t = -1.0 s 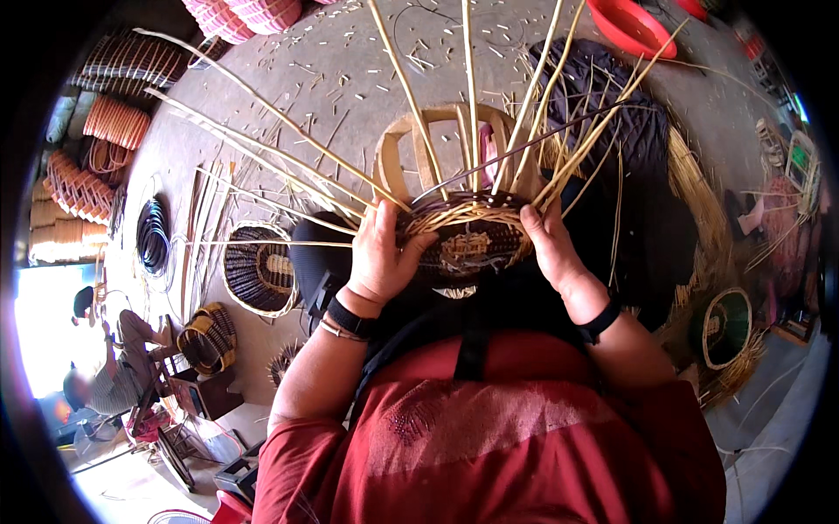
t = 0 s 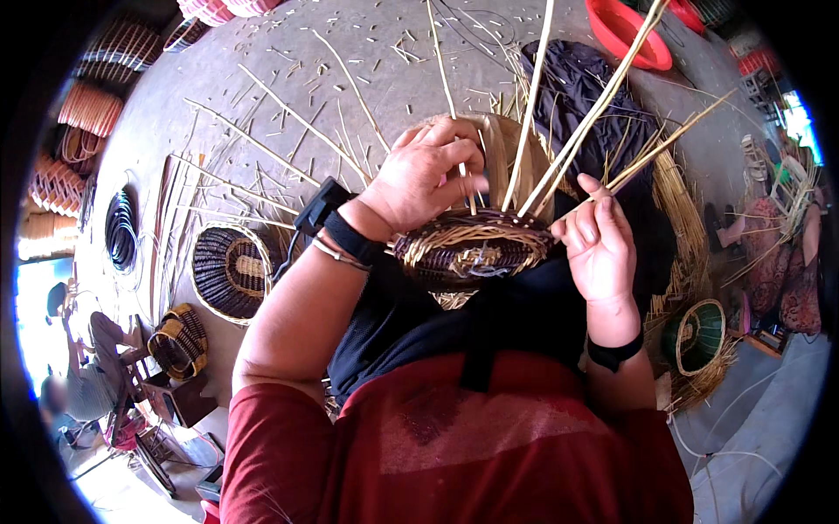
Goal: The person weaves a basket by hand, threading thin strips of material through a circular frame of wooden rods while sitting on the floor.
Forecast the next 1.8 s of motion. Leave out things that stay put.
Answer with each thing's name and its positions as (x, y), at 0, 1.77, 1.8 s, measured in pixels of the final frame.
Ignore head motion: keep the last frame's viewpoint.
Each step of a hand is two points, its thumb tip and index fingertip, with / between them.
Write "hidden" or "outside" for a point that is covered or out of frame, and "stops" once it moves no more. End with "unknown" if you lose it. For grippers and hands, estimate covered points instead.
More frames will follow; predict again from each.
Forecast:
partly woven wicker basket with long spokes: (472, 245) (505, 237) (506, 237)
left hand: (487, 197)/(481, 178) (503, 243)/(509, 220) (502, 243)/(508, 221)
right hand: (623, 205)/(589, 188) (590, 142)/(579, 133) (576, 133)/(564, 129)

